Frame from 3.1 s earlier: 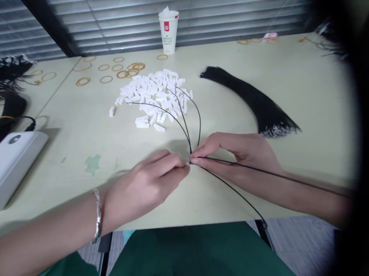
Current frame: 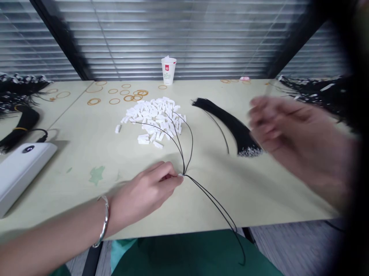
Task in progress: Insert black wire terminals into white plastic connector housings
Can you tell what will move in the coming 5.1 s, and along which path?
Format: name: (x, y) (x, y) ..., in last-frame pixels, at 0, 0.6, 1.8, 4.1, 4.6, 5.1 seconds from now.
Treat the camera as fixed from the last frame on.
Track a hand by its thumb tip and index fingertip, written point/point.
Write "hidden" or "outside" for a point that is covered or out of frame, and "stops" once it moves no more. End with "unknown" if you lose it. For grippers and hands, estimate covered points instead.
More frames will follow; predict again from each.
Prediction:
white connector with black wires: (182, 176) (182, 175) (181, 175) (171, 158) stops
thin black wire: (222, 210) (217, 201) (207, 211) hidden hidden hidden
thin black wire: hidden (186, 131) (223, 197) hidden hidden hidden
thin black wire: (219, 127) (219, 127) (219, 127) (194, 106) (254, 129) (200, 115)
left hand: (171, 183)/(184, 183) (171, 182)/(182, 182) (174, 183)/(183, 183) (181, 165)/(174, 163) unknown
right hand: (260, 118)/(245, 118) (187, 170)/(186, 171) (192, 172)/(189, 170) (204, 131)/(197, 129) (189, 147)/(183, 146) (182, 157)/(179, 155)

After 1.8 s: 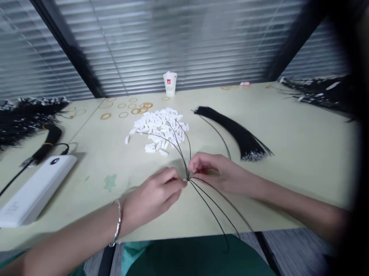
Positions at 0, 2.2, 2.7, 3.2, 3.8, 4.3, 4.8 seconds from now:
white connector with black wires: (187, 180) (177, 164) stops
thin black wire: (219, 133) (195, 116) (253, 134) (201, 124) (186, 134) (182, 138) (177, 141)
left hand: (181, 188)/(189, 188) (186, 171)/(180, 169) unknown
right hand: (197, 176)/(195, 175) (207, 138)/(200, 136) (193, 153)/(188, 152) (187, 163)/(184, 161) stops

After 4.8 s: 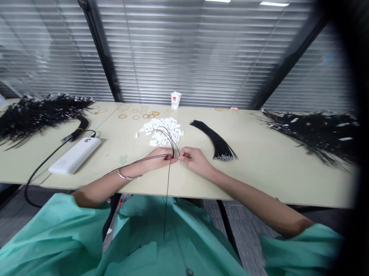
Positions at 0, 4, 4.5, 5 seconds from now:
thin black wire: (174, 140) (183, 138) stops

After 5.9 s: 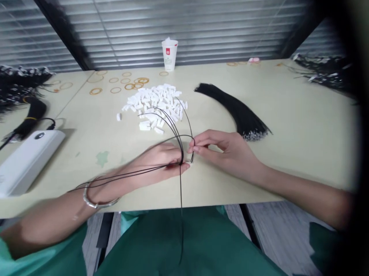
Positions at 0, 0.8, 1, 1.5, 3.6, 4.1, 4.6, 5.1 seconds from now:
thin black wire: (190, 124) (201, 123) (201, 123) (201, 122) (202, 125) stops
thin black wire: (176, 136) (175, 125) (182, 120) (185, 122) (187, 123) (187, 124) (187, 124) (186, 128)
right hand: (195, 150)/(191, 148) (194, 159)/(194, 158) (194, 158)/(195, 158) (193, 158)/(196, 158) (280, 120)/(286, 121) (265, 118)/(267, 119) unknown

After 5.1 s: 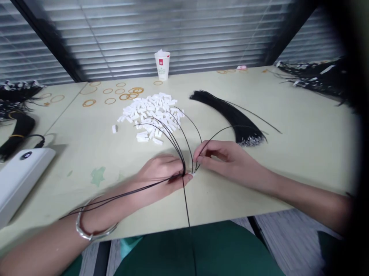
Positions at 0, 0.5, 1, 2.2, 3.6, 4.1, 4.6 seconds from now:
thin black wire: (199, 135) (200, 134) (198, 135) (196, 138) (195, 136) stops
thin black wire: (186, 138) (180, 141) (180, 141) (174, 141) (186, 136) (182, 132) (182, 134)
thin black wire: (225, 128) (212, 127) (194, 114) (180, 137) (179, 138) stops
thin black wire: (255, 115) (255, 115) (255, 115) (255, 115) (245, 90) (212, 120) (217, 131)
right hand: (198, 160)/(196, 165) (201, 164)/(195, 166) (202, 164)/(196, 167) (197, 170)/(196, 173) (280, 104)/(276, 107) (195, 161)/(195, 159) (195, 164)/(191, 165)

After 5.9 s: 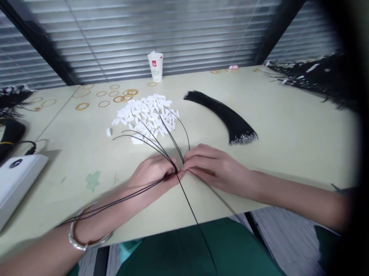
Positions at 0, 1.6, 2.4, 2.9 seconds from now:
thin black wire: (228, 205) (233, 210) (231, 207) (231, 207)

